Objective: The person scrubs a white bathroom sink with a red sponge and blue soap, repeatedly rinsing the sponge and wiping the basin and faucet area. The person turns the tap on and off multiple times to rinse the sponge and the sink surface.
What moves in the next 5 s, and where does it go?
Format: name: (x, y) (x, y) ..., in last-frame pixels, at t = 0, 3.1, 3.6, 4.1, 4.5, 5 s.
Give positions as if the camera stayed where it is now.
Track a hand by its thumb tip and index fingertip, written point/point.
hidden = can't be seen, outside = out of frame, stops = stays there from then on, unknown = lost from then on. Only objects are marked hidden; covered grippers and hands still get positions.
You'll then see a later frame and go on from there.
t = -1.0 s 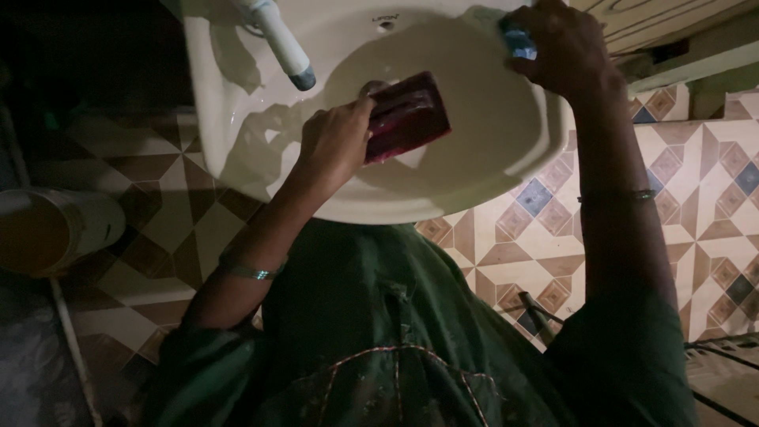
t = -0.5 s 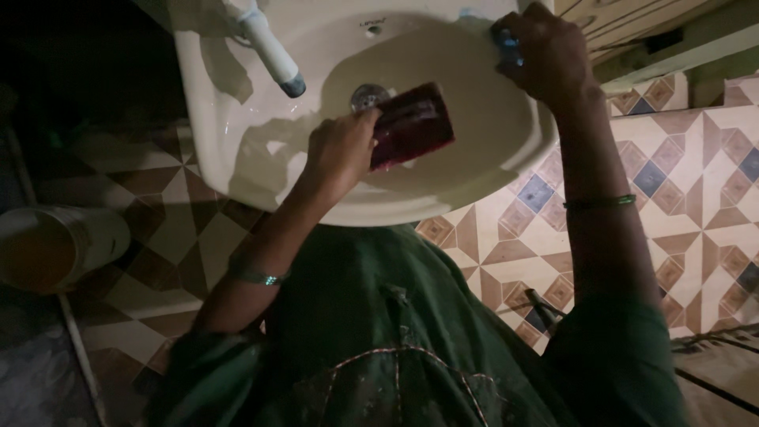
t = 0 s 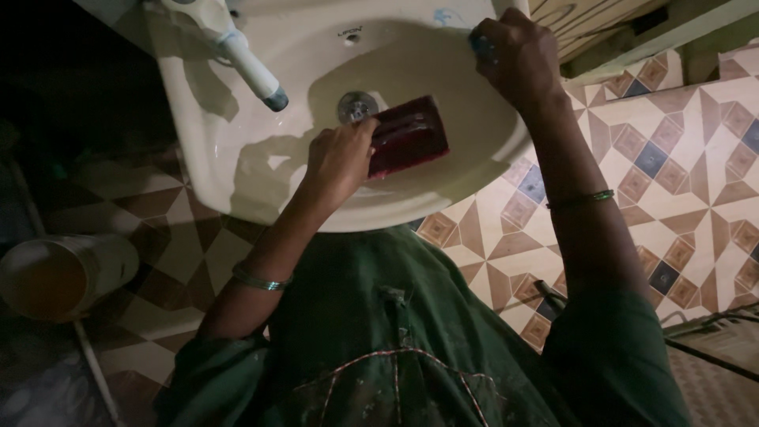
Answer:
dark red scrub brush: (400, 139) (512, 75) (512, 100) (508, 49) (436, 52) (485, 41)
blue soap piece: (482, 46) hidden hidden hidden (413, 129) (413, 129)
left hand: (374, 147)/(373, 128) (524, 3)/(517, 21) (505, 53)/(510, 35) outside/(501, 0) (422, 17)/(414, 19) (459, 26)/(455, 13)
right hand: (480, 51)/(481, 41) (537, 19)/(532, 41) (514, 54)/(527, 45) (507, 11)/outside (423, 28)/(433, 8) (475, 24)/(488, 11)

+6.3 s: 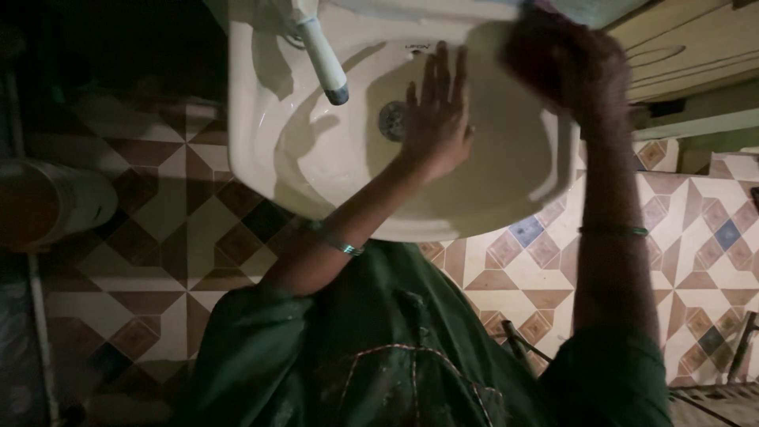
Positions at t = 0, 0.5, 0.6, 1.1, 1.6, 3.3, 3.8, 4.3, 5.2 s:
dark red scrub brush: (546, 57) (418, 42) (448, 45) (563, 130) (564, 127) (522, 77) (494, 81) (442, 67) (397, 168)
left hand: (471, 126)/(457, 49) (449, 102)/(427, 30) (451, 105)/(435, 32) (512, 154)/(532, 82) (484, 141)/(484, 76) unknown
right hand: (554, 49)/(551, 31) (419, 46)/(415, 25) (428, 56)/(428, 36) (566, 100)/(572, 89) (572, 100)/(571, 92) (532, 50)/(550, 31) (495, 65)/(505, 37) (424, 91)/(420, 77) (383, 154)/(377, 137)

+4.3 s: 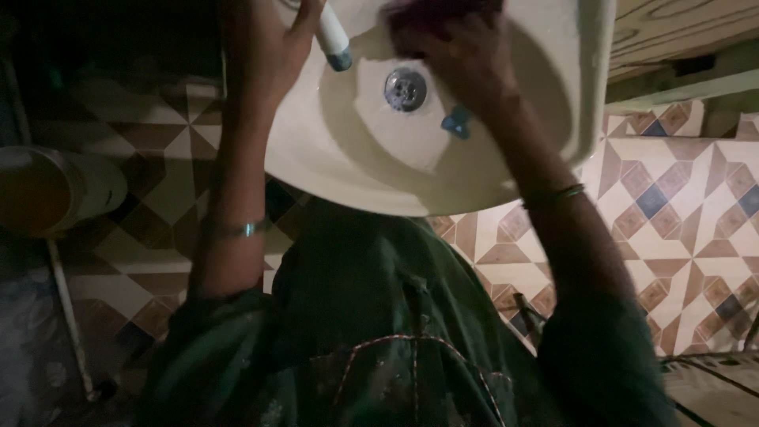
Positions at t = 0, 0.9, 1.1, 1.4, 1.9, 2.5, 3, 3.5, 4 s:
dark red scrub brush: (439, 24) (395, 139) (407, 109) (407, 119) (397, 148) (460, 156) (486, 170) (457, 166) (406, 168)
right hand: (419, 53)/(413, 37) (380, 124)/(373, 106) (397, 105)/(392, 89) (401, 114)/(399, 97) (391, 134)/(386, 117) (428, 156)/(429, 144) (447, 165)/(463, 149) (429, 158)/(454, 154) (391, 163)/(403, 157)

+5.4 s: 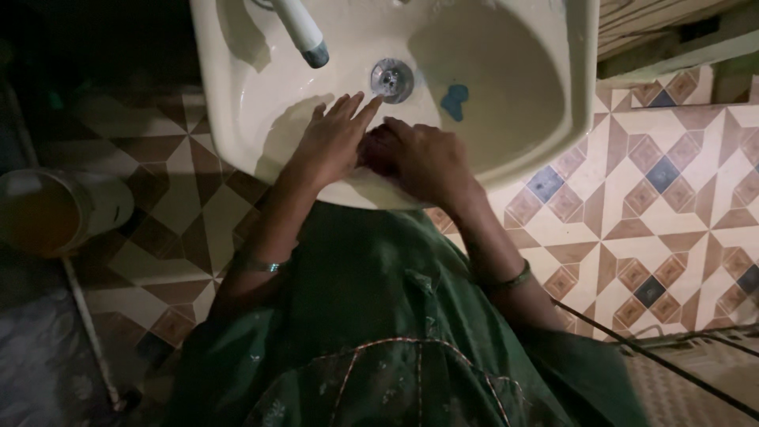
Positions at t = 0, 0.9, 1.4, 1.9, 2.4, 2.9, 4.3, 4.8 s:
dark red scrub brush: (391, 154) (407, 159) (452, 141) (476, 96) (459, 101) (455, 105) (508, 60) (503, 53)
left hand: (361, 147)/(375, 96) (383, 146)/(388, 100) (406, 159)/(409, 114) (395, 160)/(398, 118) (379, 140)/(379, 91) (360, 135)/(358, 89) (428, 157)/(422, 110) (438, 157)/(421, 108)
right hand: (383, 154)/(396, 132) (397, 161)/(410, 144) (447, 131)/(448, 120) (479, 72)/(471, 51) (461, 99)/(449, 77) (450, 98)/(441, 76) (487, 82)/(474, 61) (486, 69)/(472, 53)

